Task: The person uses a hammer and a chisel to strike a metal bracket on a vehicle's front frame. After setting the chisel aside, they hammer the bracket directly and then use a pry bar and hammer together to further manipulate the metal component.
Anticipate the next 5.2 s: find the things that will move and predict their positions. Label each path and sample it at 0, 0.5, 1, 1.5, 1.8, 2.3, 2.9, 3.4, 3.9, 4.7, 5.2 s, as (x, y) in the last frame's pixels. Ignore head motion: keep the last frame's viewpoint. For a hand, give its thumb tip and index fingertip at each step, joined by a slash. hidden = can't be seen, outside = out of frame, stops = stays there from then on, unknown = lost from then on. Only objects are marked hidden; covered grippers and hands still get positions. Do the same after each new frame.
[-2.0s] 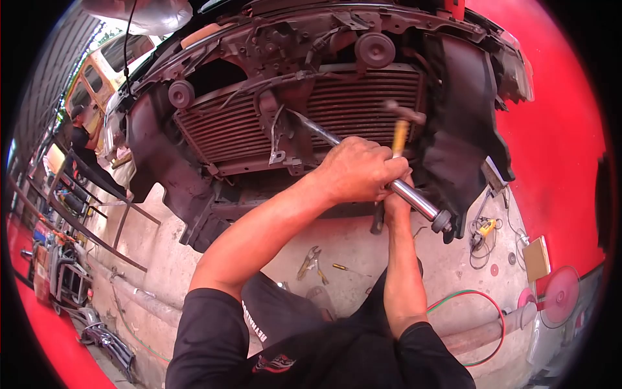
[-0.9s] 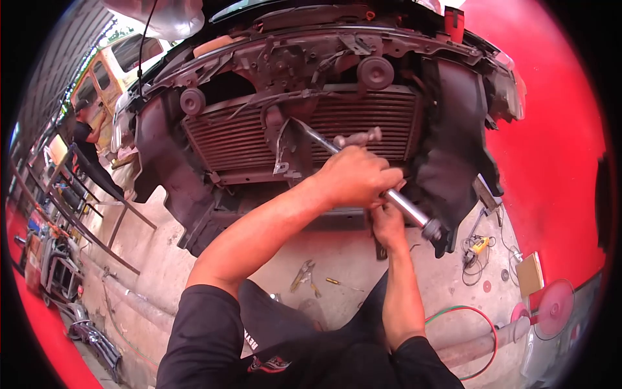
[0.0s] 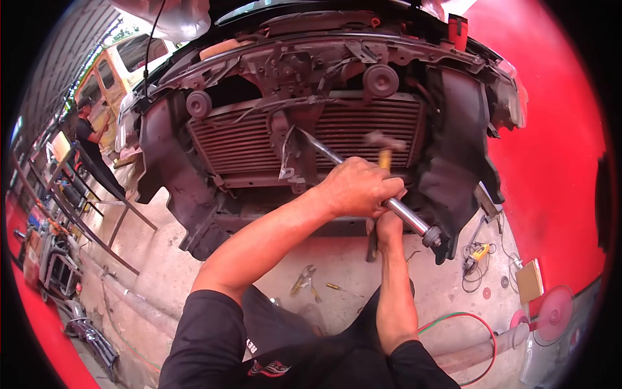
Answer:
ball-peen hammer with yellow and black handle: (385, 160) (373, 162) (357, 156) (389, 166) (360, 184) (398, 300) (398, 311) (393, 303) (403, 307) (396, 303) (402, 306)
long chrome chisel bar: (374, 191) (375, 194) (374, 195) (372, 191) (369, 223) (290, 305) (275, 315) (274, 311) (282, 311) (279, 310) (275, 320)
left hand: (397, 197)/(381, 192) (394, 200)/(381, 194) (394, 199)/(380, 195) (389, 202)/(386, 193) (382, 233)/(378, 228) (299, 313)/(286, 314) (276, 320)/(270, 324) (278, 315)/(275, 322) (286, 317)/(280, 323) (282, 315)/(280, 321) (289, 315)/(288, 321)
right hand: (381, 194)/(370, 200) (382, 193)/(371, 198) (383, 191)/(366, 202) (388, 189)/(376, 197) (375, 222)/(366, 225) (394, 311)/(394, 311) (392, 325)/(392, 327) (389, 313)/(389, 314) (397, 318)/(397, 319) (390, 312)/(390, 314) (397, 317)/(396, 316)

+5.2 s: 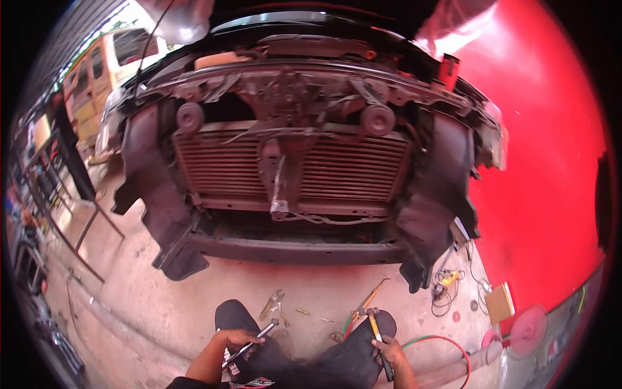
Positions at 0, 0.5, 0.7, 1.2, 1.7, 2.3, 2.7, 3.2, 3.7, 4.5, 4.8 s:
ball-peen hammer with yellow and black handle: (376, 332) (374, 329) (372, 329) (371, 330) (283, 334) (219, 333) (217, 331) (226, 328) (220, 328) stops
long chrome chisel bar: (249, 344) (245, 346) (244, 346) (244, 344) (247, 340) (221, 351) (219, 349) (226, 349) (220, 347) stops
left hand: (264, 340)/(262, 346) (259, 339)/(258, 345) (257, 339)/(257, 345) (256, 340)/(259, 344) (260, 339)/(254, 346) (228, 340)/(227, 340) (225, 338)/(223, 340) (234, 336)/(231, 338) (229, 336)/(227, 337) stops
right hand: (372, 342)/(371, 341) (371, 339)/(371, 339) (369, 338)/(371, 339) (369, 339)/(371, 341) (278, 343)/(283, 330) (290, 148)/(295, 108) (308, 86)/(305, 72) (299, 87)/(297, 77) (319, 43)/(295, 82) (293, 34)/(287, 38) (268, 75)/(275, 75)

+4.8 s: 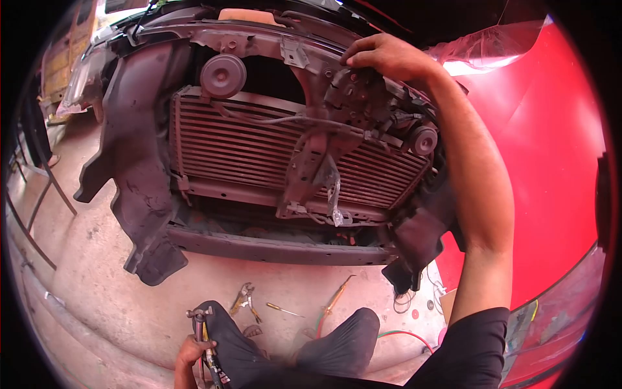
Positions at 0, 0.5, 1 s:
right hand: (348, 61)/(345, 62) (352, 60)/(339, 55) (362, 42)/(342, 44)

